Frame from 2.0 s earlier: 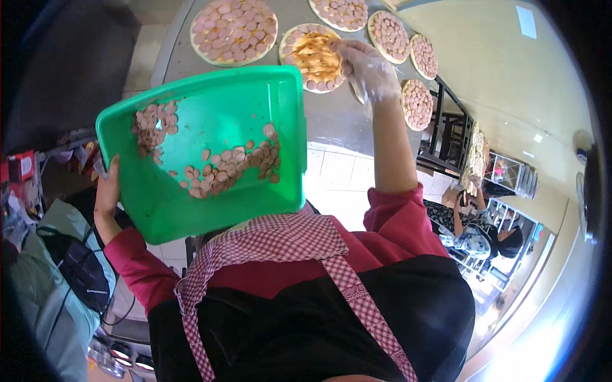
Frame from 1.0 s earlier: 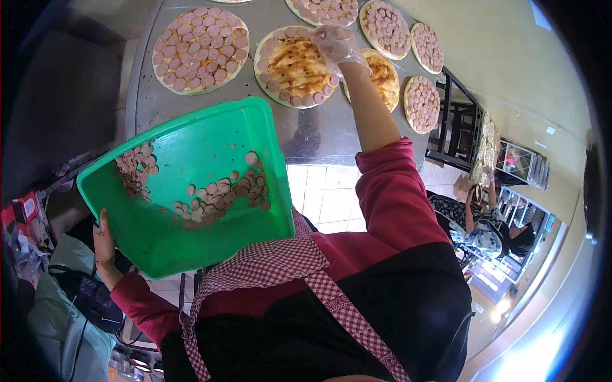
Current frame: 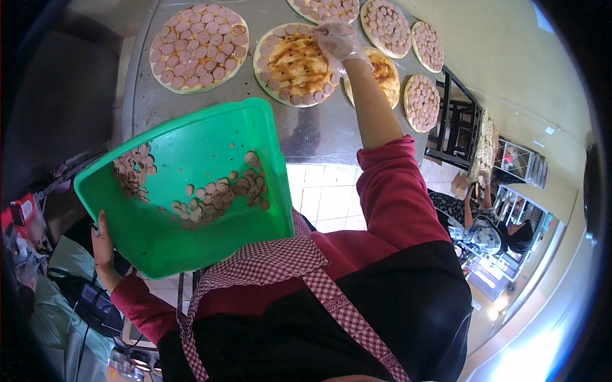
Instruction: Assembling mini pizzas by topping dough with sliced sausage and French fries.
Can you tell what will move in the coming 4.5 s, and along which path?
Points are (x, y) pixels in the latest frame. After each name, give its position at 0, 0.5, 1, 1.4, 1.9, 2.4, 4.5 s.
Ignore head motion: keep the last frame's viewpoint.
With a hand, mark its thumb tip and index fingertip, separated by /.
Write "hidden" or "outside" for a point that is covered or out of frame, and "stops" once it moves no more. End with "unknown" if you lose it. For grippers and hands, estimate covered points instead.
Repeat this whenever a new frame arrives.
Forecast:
handful of sausage slices: (321, 33) (323, 32) (337, 25) (331, 39) (348, 41) (338, 50) hidden
left hand: (101, 212)/(109, 214) (101, 213)/(109, 214) (101, 214)/(108, 215) (100, 215)/(106, 214) (100, 213)/(108, 213) (101, 214)/(107, 212) (102, 194)/(98, 191)
right hand: (316, 33)/(321, 30) (319, 34)/(321, 29) (331, 25)/(335, 24) (325, 41)/(325, 39) (347, 36)/(345, 32) (337, 49)/(339, 44) (195, 210)/(193, 203)

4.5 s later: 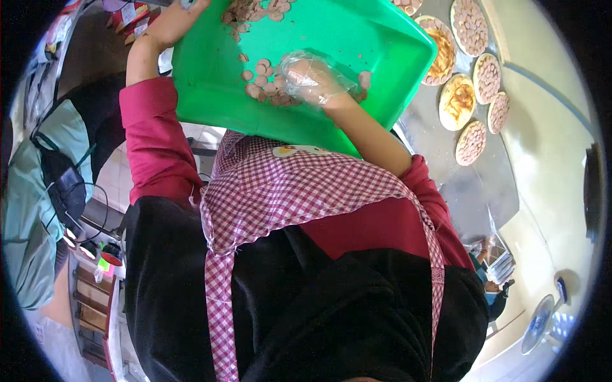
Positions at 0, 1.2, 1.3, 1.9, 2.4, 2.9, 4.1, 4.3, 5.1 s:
green plastic tub: (296, 57) (275, 61) (275, 62) (274, 63) (274, 64) (296, 59) (300, 57) (302, 58) (285, 62)
handful of sausage slices: (292, 74) (432, 46) (431, 44) (435, 50) (433, 52) (446, 56) hidden hidden hidden
handful of sausage slices: hidden hidden hidden hidden hidden hidden (305, 63) (302, 62) (438, 68)
left hand: (205, 1)/(184, 6) (179, 12)/(177, 22) (181, 11)/(178, 22) (179, 13)/(175, 23) (178, 15)/(173, 25) (198, 4)/(189, 17) (211, 4)/(189, 12) (218, 1)/(193, 9) (195, 10)/(187, 20)
right hand: (286, 80)/(284, 75) (426, 45)/(428, 44) (424, 43)/(427, 42) (430, 50)/(431, 53) (424, 52)/(427, 52) (447, 54)/(445, 52) (304, 66)/(299, 61) (299, 70)/(298, 66) (435, 67)/(438, 65)

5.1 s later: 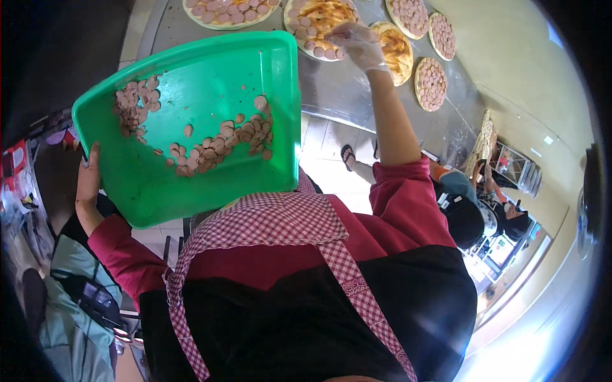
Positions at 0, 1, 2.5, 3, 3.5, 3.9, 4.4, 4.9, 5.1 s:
handful of sausage slices: hidden hidden (225, 136) (218, 149) (323, 93) (354, 36) (347, 42) (360, 40) (359, 40)
left hand: (95, 144)/(99, 147) (92, 146)/(95, 150) (99, 133)/(104, 136) (100, 135)/(103, 136) (94, 146)/(100, 149) (90, 153)/(98, 155) (89, 158)/(94, 159) stops
right hand: (332, 38)/(336, 32) (336, 39)/(339, 30) (221, 149)/(218, 140) (219, 158)/(214, 147) (323, 93)/(317, 86) (355, 33)/(351, 29) (343, 41)/(343, 37) (355, 40)/(357, 36) (355, 39)/(357, 34)

